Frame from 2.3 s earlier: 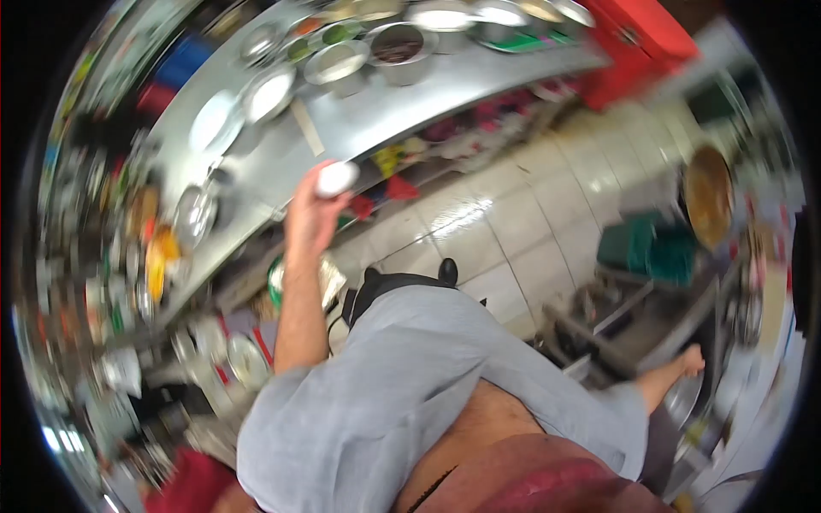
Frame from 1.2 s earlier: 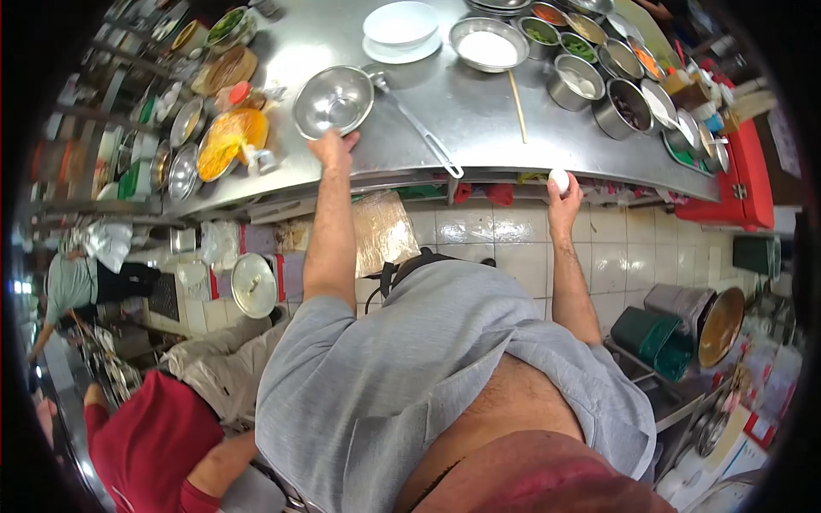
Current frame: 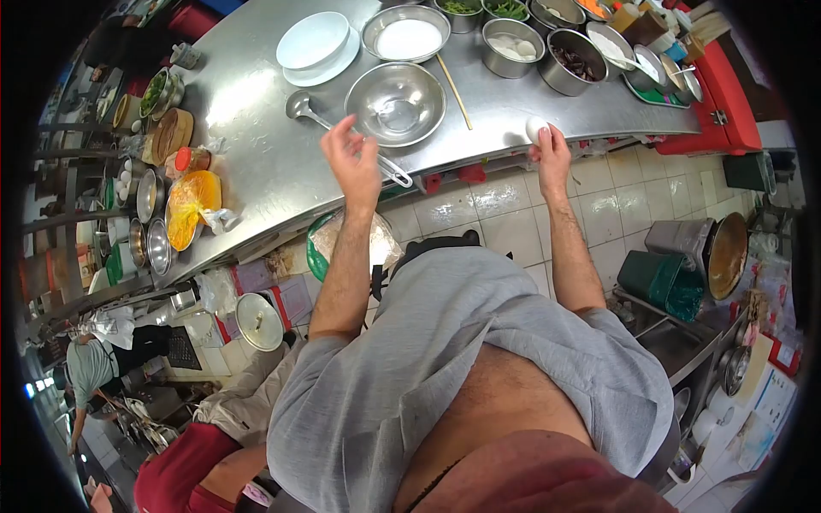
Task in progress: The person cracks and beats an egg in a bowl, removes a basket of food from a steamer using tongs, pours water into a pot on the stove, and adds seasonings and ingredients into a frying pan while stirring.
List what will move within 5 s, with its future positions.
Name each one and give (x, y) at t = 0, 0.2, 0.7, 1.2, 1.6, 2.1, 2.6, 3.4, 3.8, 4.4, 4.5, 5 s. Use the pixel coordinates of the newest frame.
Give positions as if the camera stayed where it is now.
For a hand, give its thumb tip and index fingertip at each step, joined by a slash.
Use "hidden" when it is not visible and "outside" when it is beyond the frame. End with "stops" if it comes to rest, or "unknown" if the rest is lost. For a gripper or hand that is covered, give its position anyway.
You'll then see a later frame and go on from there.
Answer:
white egg: (538, 130) (465, 97) (396, 91) (398, 92) (396, 93) (398, 83) (370, 12) (715, 289) hidden hidden hidden hidden
wooden chopstick: (455, 92) (455, 92) (455, 92) (455, 92) (455, 92) (455, 92) (455, 92) (455, 92) (455, 92) (472, 72) (447, 84) (424, 112)
left hand: (371, 137)/(348, 117) (416, 110)/(424, 71) (396, 101)/(391, 82) (403, 101)/(395, 83) (402, 103)/(396, 84) (398, 95)/(394, 74) (368, 28)/(351, 2) (497, 77)/(478, 63) (496, 123)/(479, 114) (388, 162)/(366, 159) (382, 155)/(354, 152) (368, 161)/(363, 166)
right hand: (544, 128)/(541, 123) (479, 82)/(466, 89) (402, 97)/(397, 84) (404, 95)/(403, 86) (400, 99)/(400, 85) (404, 90)/(399, 70) (379, 28)/(367, 1) (711, 277)/(702, 268) (590, 127)/(582, 121) (507, 104)/(499, 94) (504, 97)/(490, 86) (450, 93)/(446, 91)

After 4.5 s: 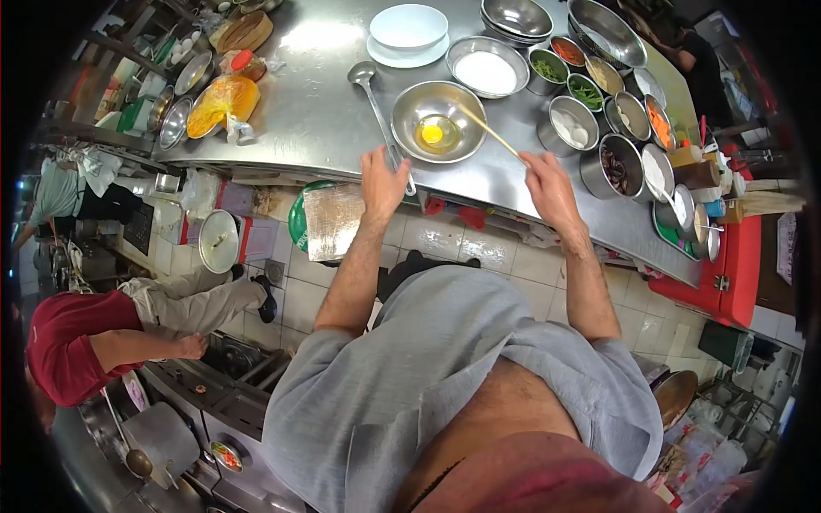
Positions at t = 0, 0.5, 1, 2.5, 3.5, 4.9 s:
wooden chopstick: (491, 131) (459, 144) (459, 143) (472, 113) (461, 154) (477, 119)
left hand: (402, 161)/(380, 145) (388, 159)/(382, 161) (418, 151)/(410, 156) (422, 146)/(414, 149) (424, 146)/(416, 150) (429, 146)/(419, 152)
right hand: (533, 167)/(527, 151) (490, 139)/(487, 136) (482, 146)/(472, 146) (497, 137)/(490, 133) (500, 144)/(496, 143) (502, 131)/(489, 125)

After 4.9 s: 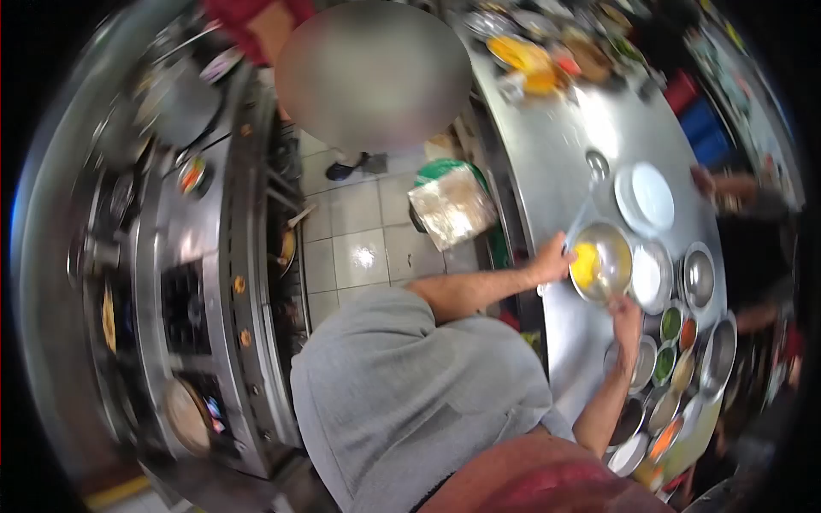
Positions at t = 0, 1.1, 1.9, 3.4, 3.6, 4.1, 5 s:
long steel ladle: (580, 215) hidden (155, 271) (188, 262) (198, 270) (181, 225) hidden
left hand: (575, 254)/(566, 248) (215, 291)/(214, 298) (200, 274)/(197, 277) (241, 288)/(240, 284) (245, 293)/(249, 289) (273, 169)/(273, 172) outside
right hand: (609, 309)/(609, 296) (364, 247)/(358, 229) (228, 200)/(222, 195) (237, 119)/(241, 118) (306, 42)/(312, 38) outside outside

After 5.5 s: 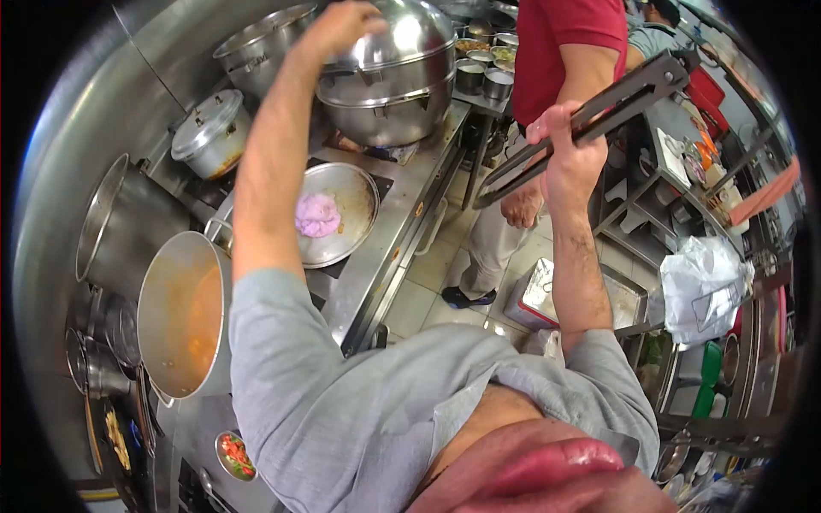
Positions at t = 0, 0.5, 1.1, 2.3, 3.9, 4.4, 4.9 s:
long metal tongs: (590, 122) (525, 29) outside outside hidden (582, 14) (674, 167)
domed steel steamer lid: (389, 36) (395, 33) (393, 39) (346, 8) hidden (373, 13) (375, 40)
bamboo basket of dumplings: hidden hidden hidden hidden hidden (545, 4) (605, 130)
left hand: (385, 24)/(378, 17) outside outside outside unknown
right hand: (551, 107)/(555, 116) (508, 24)/(501, 31) outside outside unknown

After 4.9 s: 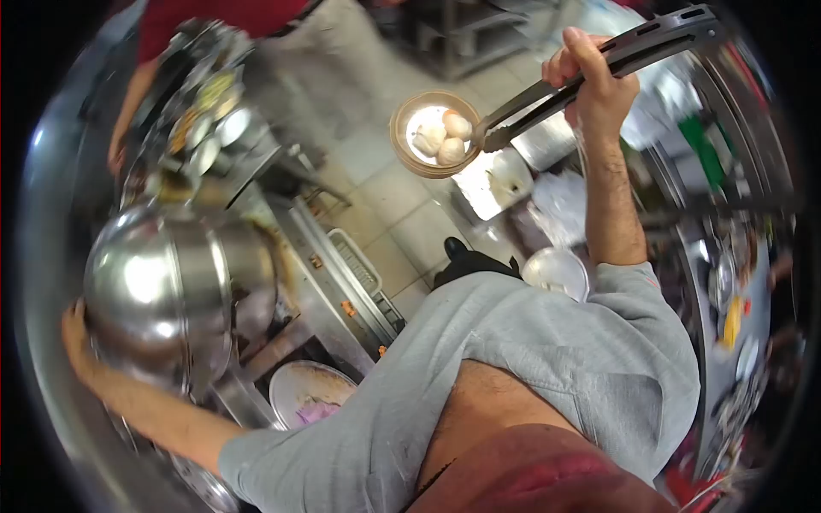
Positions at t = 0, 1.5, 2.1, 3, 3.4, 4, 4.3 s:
long metal tongs: (590, 74) (765, 378) (766, 367) hidden hidden hidden hidden
domed steel steamer lid: (139, 292) hidden (156, 307) (156, 307) (156, 307) (156, 307) hidden
bamboo basket of dumplings: (436, 133) (746, 357) (775, 389) hidden hidden hidden hidden
left hand: (82, 301)/(87, 303) (694, 294)/(690, 247) (688, 387)/(692, 366) (612, 479)/(600, 474) outside (585, 508)/(584, 506) (570, 503)/(568, 501)
right hand: (571, 33)/(576, 56) (772, 375)/(769, 374) (781, 356)/(774, 345) (712, 256)/(716, 245) (566, 485)/(560, 481) outside outside

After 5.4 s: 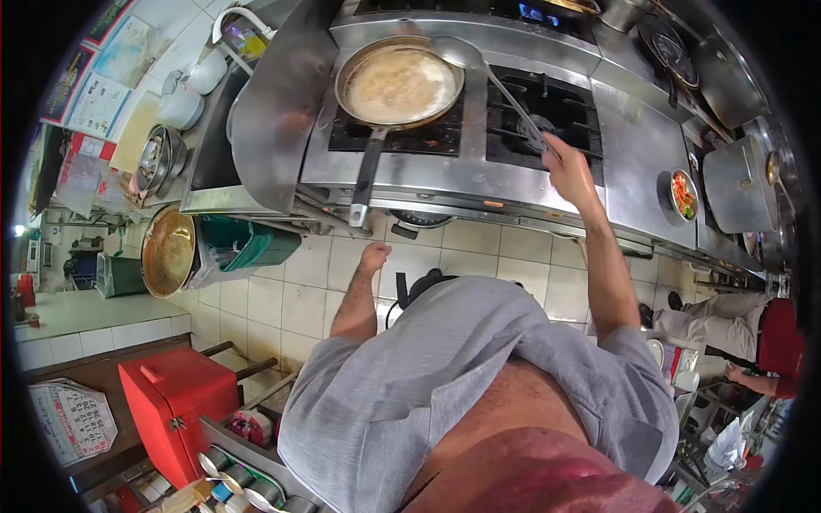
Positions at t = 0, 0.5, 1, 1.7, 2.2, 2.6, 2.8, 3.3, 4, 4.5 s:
long steel ladle: (503, 92) (451, 62) (444, 100) (434, 96) (422, 100) stops
large steel basin: hidden (252, 105) (252, 105) (252, 105) (252, 105) (252, 105) (252, 105) (252, 99) (247, 109) (186, 149)
left hand: (390, 246)/(388, 249) (360, 305)/(361, 310) (308, 284)/(309, 285) (200, 215)/(202, 217) (193, 169)/(194, 169) (221, 149)/(222, 150) (224, 147)/(225, 148) (236, 136)/(237, 139) (219, 139)/(219, 134) (151, 172)/(153, 165)
right hand: (549, 156)/(544, 134) (490, 84)/(479, 74) (459, 105)/(453, 100) (445, 135)/(436, 110) (258, 33)/(265, 14) (233, 48)/(239, 41) (260, 39)/(268, 30) (279, 30)/(289, 31) (294, 71)/(302, 69) (241, 106)/(249, 100)

